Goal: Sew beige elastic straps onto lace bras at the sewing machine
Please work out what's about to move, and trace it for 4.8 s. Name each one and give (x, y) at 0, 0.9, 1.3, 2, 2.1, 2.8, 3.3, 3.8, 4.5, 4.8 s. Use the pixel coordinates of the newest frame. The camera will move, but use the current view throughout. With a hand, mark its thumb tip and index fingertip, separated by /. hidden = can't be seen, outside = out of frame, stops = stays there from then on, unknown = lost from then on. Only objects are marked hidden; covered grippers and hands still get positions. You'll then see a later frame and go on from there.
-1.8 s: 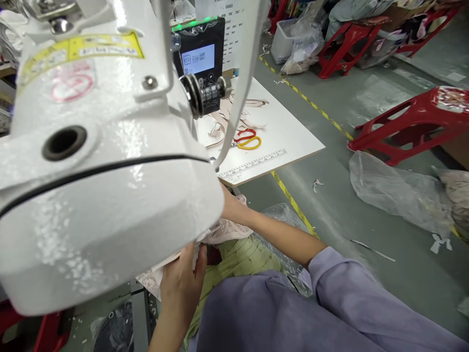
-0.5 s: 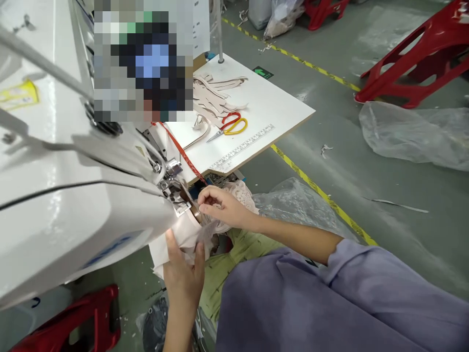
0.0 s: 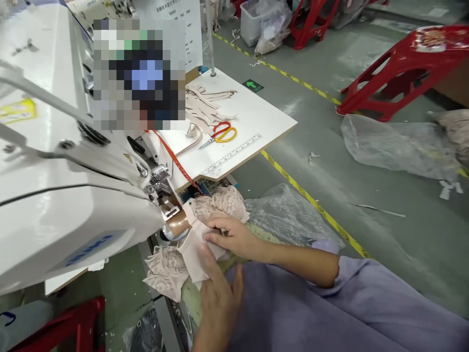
red and yellow scissors: (220, 134) (220, 134) (220, 134) (227, 147) (231, 149) (231, 252) (230, 252) (229, 253) (229, 254) (235, 174)
right hand: (205, 236)/(206, 238) (218, 255)/(225, 253) (219, 251)/(218, 244) (229, 151)/(221, 141) (234, 153)/(227, 142) (238, 264)/(214, 239) (233, 264)/(211, 238) (224, 260)/(210, 239) (225, 260)/(212, 239) (232, 181)/(227, 167)

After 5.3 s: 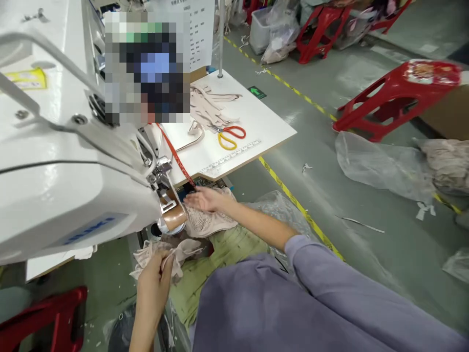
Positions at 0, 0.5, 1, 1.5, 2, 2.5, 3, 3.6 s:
beige lace bra: (183, 250) (180, 247) (185, 242) (179, 240) (181, 239) (183, 236) (188, 242) (190, 245)
black thread snips on red cord: (196, 191) (206, 210) (219, 236) (185, 251) (188, 247) (188, 245) (200, 235) (236, 202)
left hand: (171, 258)/(170, 258) (164, 251)/(164, 247) (169, 248)/(169, 243) (168, 253)/(168, 246) (174, 252)/(173, 246) (179, 252)/(179, 245) (179, 248)/(180, 244) (180, 253)/(182, 250)

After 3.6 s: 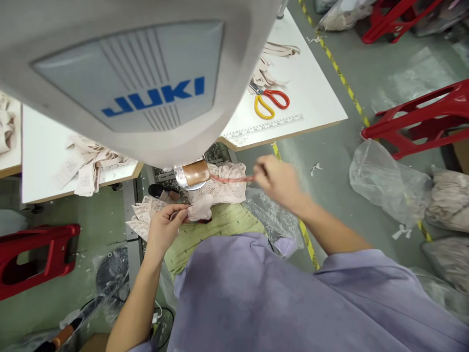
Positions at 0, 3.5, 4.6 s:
beige lace bra: (199, 205) (224, 181) (196, 182)
black thread snips on red cord: (260, 172) hidden (207, 151)
left hand: (189, 210)/(189, 209) (190, 200)/(185, 174) (190, 199)/(184, 173)

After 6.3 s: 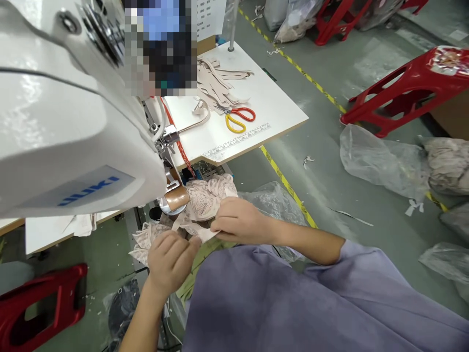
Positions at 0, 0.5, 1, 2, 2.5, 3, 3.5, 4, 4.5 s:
beige lace bra: (198, 225) (202, 224) (216, 208) (203, 254) (238, 224) (227, 224) (218, 227) (219, 246) (199, 208)
beige elastic strap: hidden hidden hidden hidden hidden (207, 83) (233, 166) (215, 189) (192, 182)
left hand: (194, 241)/(200, 245) (209, 249)/(178, 228) (172, 233)/(175, 222) (186, 247)/(186, 246) (213, 209)/(209, 222) (206, 213)/(208, 218) (221, 234)/(214, 209) (216, 220)/(236, 228) (175, 211)/(175, 196)
right hand: (214, 233)/(215, 237) (204, 225)/(203, 228) (287, 162)/(287, 166) unknown

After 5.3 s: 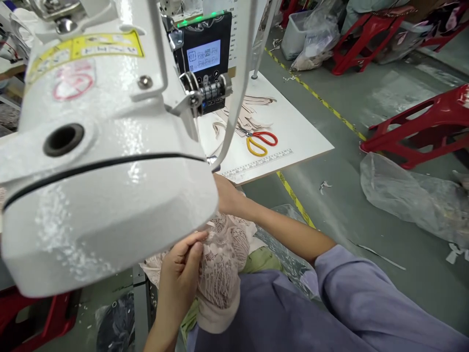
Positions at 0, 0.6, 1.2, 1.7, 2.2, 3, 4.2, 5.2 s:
beige lace bra: (218, 269) (217, 259) (214, 253) (215, 252) (216, 247) (211, 244) (209, 238) (222, 228)
left hand: (198, 242)/(203, 231) (203, 241)/(207, 228) (201, 235)/(202, 222) (200, 236)/(203, 222) (197, 235)/(201, 226) (191, 238)/(194, 229) (189, 241)/(193, 228) (211, 239)/(206, 218)
right hand: (196, 194)/(203, 195) (198, 196)/(200, 198) (194, 194)/(196, 194) (194, 194)/(200, 193) (192, 194)/(192, 193) (193, 193)/(192, 192) (196, 196)/(198, 198) (193, 189)/(192, 189)

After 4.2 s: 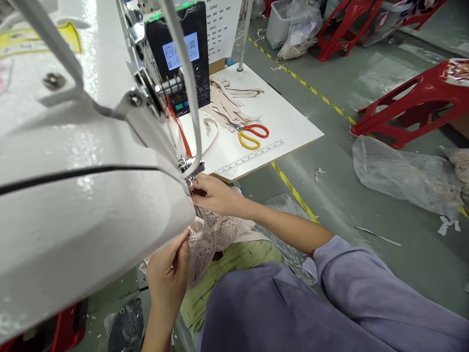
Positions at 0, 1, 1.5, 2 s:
beige lace bra: (204, 240) (216, 229) (209, 232) (201, 240)
left hand: (183, 245)/(187, 232) (206, 241)/(199, 220) stops
right hand: (186, 198)/(189, 201) (184, 191)/(183, 192) (189, 88)/(204, 67) unknown

